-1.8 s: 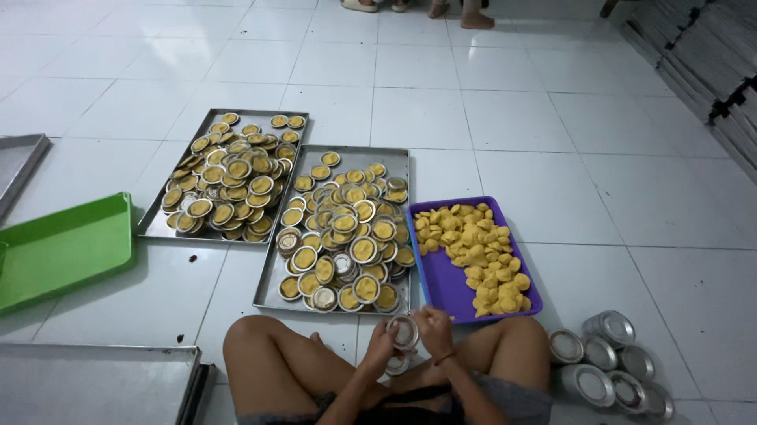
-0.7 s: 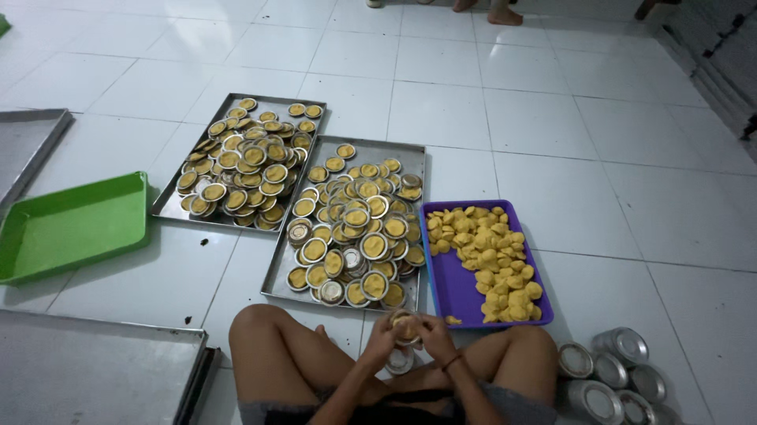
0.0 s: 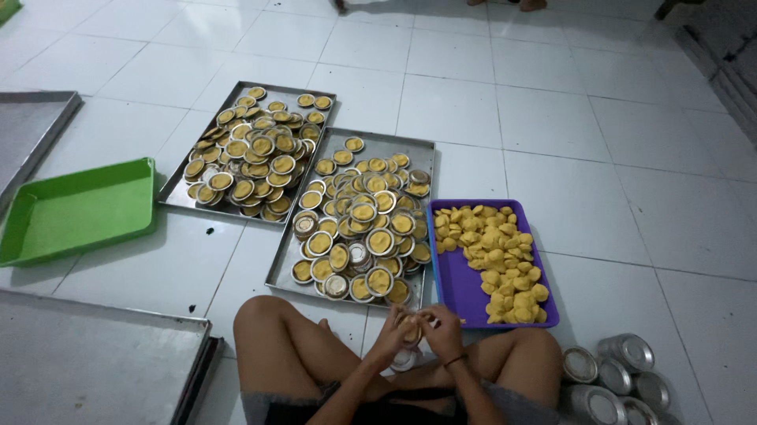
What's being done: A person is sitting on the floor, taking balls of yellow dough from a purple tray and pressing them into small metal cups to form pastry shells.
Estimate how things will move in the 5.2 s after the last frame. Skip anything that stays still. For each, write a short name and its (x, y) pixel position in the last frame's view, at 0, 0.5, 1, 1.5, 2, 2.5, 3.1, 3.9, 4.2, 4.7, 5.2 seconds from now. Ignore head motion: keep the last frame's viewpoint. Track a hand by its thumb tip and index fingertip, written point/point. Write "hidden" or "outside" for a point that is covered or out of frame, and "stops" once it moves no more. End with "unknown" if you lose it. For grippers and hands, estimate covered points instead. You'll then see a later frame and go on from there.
small metal cup: (409, 329) (408, 337) (416, 275) hidden hidden hidden hidden hidden hidden hidden hidden
yellow dough ball: (409, 331) (408, 339) (416, 275) hidden hidden hidden hidden hidden hidden hidden hidden
yellow dough ball: hidden hidden hidden hidden hidden (464, 251) (441, 277) (402, 320) (409, 320) stops
right hand: (418, 316)/(416, 313) (410, 328)/(418, 330) (433, 288)/(435, 274) (457, 268)/(454, 261) (445, 253)/(448, 244) (462, 248)/(470, 238) (438, 292)/(447, 318) (409, 319)/(401, 318) (412, 315)/(413, 323) (411, 311)/(424, 326) (416, 313)/(410, 320)

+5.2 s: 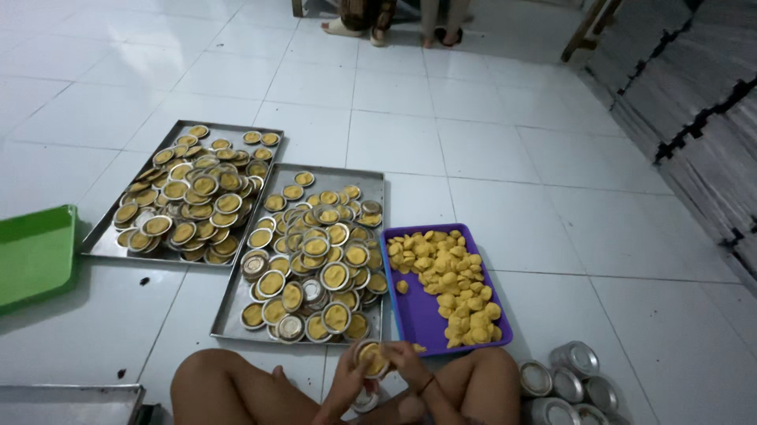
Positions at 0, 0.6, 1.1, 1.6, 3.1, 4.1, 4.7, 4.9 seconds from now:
small metal cup: (371, 359) (386, 346) (352, 256) (324, 183) stops
small metal cup: (364, 400) (364, 400) (369, 397) (368, 394) (367, 393) (365, 390) (363, 351) (366, 354)
yellow dough ball: (371, 359) (383, 347) hidden hidden hidden hidden hidden hidden
yellow dough ball: (402, 286) (402, 286) (408, 295) hidden hidden hidden (363, 350) (366, 355)
left hand: (375, 350)/(379, 348) (375, 353)/(377, 340) (368, 407)/(374, 377) (367, 404)/(372, 376) (366, 406)/(371, 379) (370, 395)/(369, 378) (361, 346)/(365, 345) (364, 345)/(370, 343)
right hand: (377, 346)/(372, 354) (385, 331)/(391, 338) (407, 297)/(401, 288) (445, 321)/(447, 328) (414, 352)/(415, 358) (400, 324)/(410, 342) (365, 350)/(368, 334) (369, 352)/(367, 354)

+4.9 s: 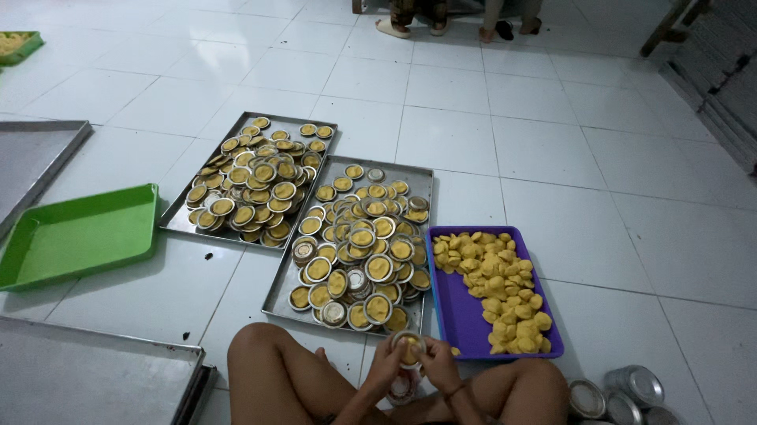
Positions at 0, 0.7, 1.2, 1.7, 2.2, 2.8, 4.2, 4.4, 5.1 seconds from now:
small metal cup: (408, 348) (413, 359) (400, 261) (389, 175) stops
yellow dough ball: (408, 349) (414, 360) (401, 261) (389, 175) stops
yellow dough ball: hidden hidden hidden hidden (519, 299) (518, 294) (489, 317) (485, 319) (497, 314)
yellow dough ball: hidden hidden hidden hidden hidden (515, 308) (474, 316) stops
left hand: (408, 339)/(414, 337) (407, 341)/(415, 341) (410, 400)/(416, 374) (404, 389)/(409, 371) (406, 387)/(408, 379) (403, 392)/(401, 378) stops
right hand: (412, 346)/(410, 348) (416, 344)/(419, 353) (461, 314)/(471, 298) (490, 314)/(499, 305) (512, 297)/(519, 286) (522, 303)/(521, 272) (494, 318)/(493, 309) (481, 321)/(483, 308) (486, 321)/(490, 312)

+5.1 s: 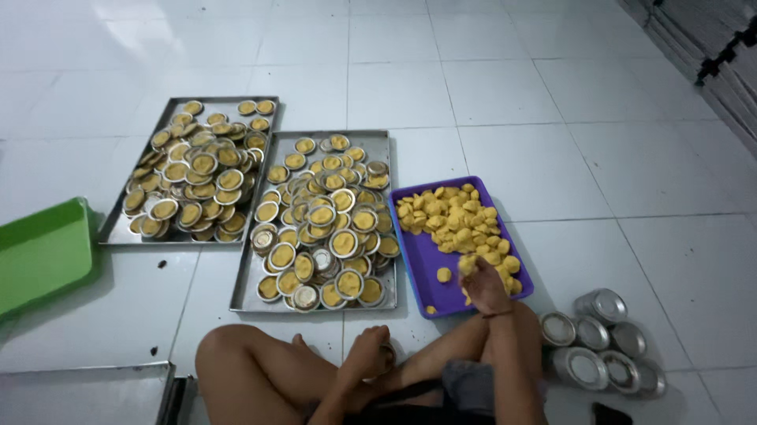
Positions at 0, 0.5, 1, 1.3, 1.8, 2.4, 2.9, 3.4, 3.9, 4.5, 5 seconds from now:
small metal cup: (386, 355) (389, 354) (384, 332) (391, 335) (392, 330) (390, 331) (391, 332) (392, 340) (390, 331) stops
yellow dough ball: (467, 264) (456, 269) (393, 310) (390, 319) (391, 310) (388, 313) (391, 314) (392, 319) (386, 313) (389, 314) (450, 265)
left hand: (386, 354)/(384, 343) (389, 350)/(385, 343) (378, 323)/(386, 302) (400, 329)/(396, 306) (396, 318)/(391, 307) (396, 322)/(393, 308) (396, 323)/(391, 310) (397, 328)/(395, 311) (388, 315)/(390, 310) (384, 326)/(377, 291) (382, 325)/(383, 300)
right hand: (457, 273)/(460, 264) (459, 267)/(462, 262) (400, 312)/(403, 304) (394, 319)/(395, 310) (402, 304)/(401, 293) (395, 304)/(392, 303) (433, 278)/(435, 282) (390, 322)/(388, 304) (409, 293)/(411, 298) (384, 320)/(387, 312) (452, 260)/(448, 276)

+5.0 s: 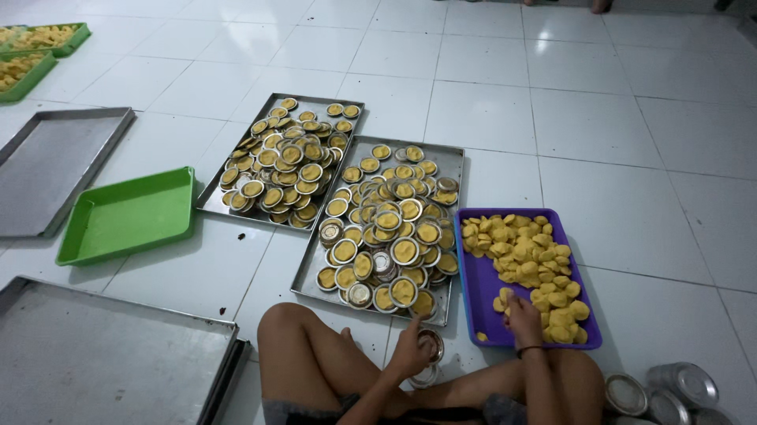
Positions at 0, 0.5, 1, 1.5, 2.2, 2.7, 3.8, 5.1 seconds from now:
small metal cup: (428, 346) (428, 346) (429, 347) (430, 347) (432, 348) (431, 349) (428, 332) (430, 326)
left hand: (426, 338)/(432, 315) (426, 341)/(435, 325) (424, 346)/(438, 329) (427, 346)/(438, 329) (429, 346)/(439, 329) (429, 345)/(439, 328) (419, 316)/(429, 317) (435, 323)/(438, 319)
right hand: (509, 291)/(503, 307) (500, 302)/(509, 311) (516, 293)/(518, 298) (511, 298)/(513, 295) (477, 336)/(477, 338) (485, 347)/(477, 321) (438, 321)/(437, 306) (489, 332)/(484, 335)

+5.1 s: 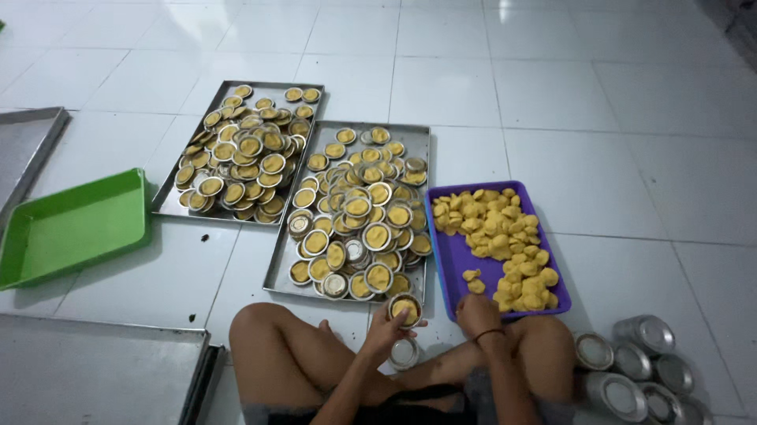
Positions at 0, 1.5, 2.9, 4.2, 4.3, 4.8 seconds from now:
left hand: (409, 307)/(412, 302) (406, 313)/(407, 299) (400, 360)/(402, 338) (418, 339)/(411, 336) stops
right hand: (463, 309)/(459, 312) (408, 303)/(407, 294) (493, 263)/(500, 287) (478, 291)/(478, 287) (504, 293)/(507, 288) (497, 307)/(507, 306)

